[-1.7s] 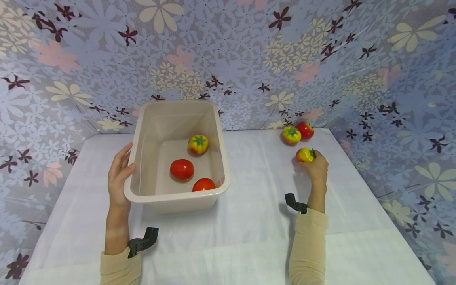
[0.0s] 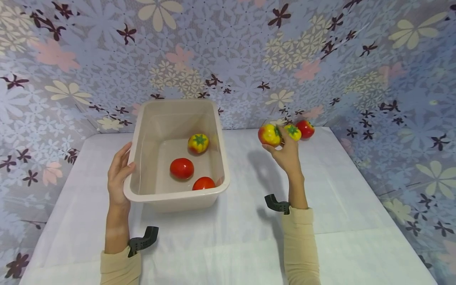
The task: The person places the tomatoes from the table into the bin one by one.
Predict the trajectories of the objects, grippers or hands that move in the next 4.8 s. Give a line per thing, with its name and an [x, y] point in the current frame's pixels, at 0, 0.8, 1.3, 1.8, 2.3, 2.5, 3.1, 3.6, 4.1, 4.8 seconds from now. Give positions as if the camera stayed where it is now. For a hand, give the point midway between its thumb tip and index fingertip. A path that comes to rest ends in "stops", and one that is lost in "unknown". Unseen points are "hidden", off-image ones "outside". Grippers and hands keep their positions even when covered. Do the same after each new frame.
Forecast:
yellow-red tomato: [270, 135] [250, 132] [233, 134] [227, 136] [221, 138] [215, 142] [209, 146] [206, 148] [197, 167] [197, 167]
right hand: [275, 135] [259, 132] [243, 135] [238, 137] [232, 140] [227, 144] [221, 148] [217, 149] [217, 150] [226, 144]

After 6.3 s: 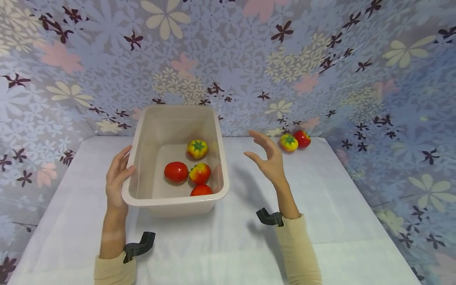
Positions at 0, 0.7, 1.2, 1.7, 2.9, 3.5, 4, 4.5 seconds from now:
yellow-red tomato: [289, 142] [289, 142] [289, 142] [289, 142] [290, 144] [289, 145] [285, 143] [278, 132]
right hand: [254, 143] [277, 135] [289, 134] [294, 136] [296, 143] [295, 144] [293, 142] [286, 132]

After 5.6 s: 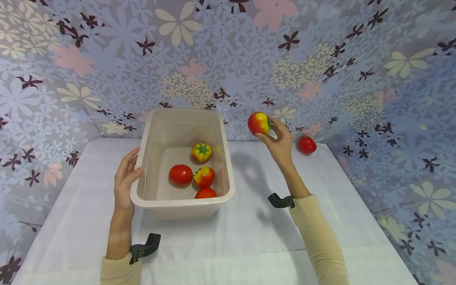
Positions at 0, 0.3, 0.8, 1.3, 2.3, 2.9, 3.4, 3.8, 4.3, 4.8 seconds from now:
yellow-red tomato: [259, 124] [244, 125] [227, 131] [218, 135] [183, 157] stops
right hand: [267, 126] [254, 128] [238, 133] [229, 137] [225, 138] [238, 136] [255, 131] [268, 129] [282, 130] [293, 134]

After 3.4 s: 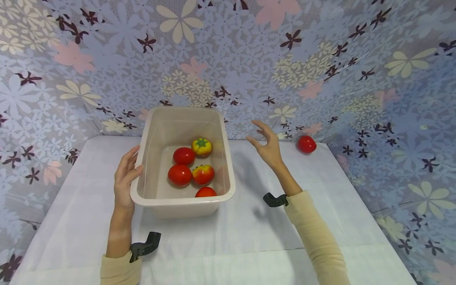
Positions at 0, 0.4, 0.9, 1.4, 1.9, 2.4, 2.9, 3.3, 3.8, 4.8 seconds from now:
right hand: [256, 130] [269, 128] [282, 129] [293, 133] [304, 138] [310, 142] [314, 144] [312, 144] stops

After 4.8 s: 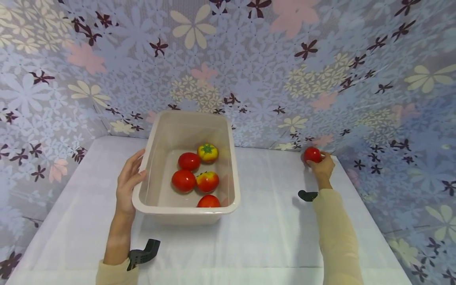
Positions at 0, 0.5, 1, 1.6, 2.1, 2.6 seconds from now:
red tomato: [313, 155] [308, 154] [300, 146] [289, 142] [269, 136] [238, 139]
right hand: [320, 156] [314, 155] [306, 147] [295, 143] [276, 136] [249, 138]

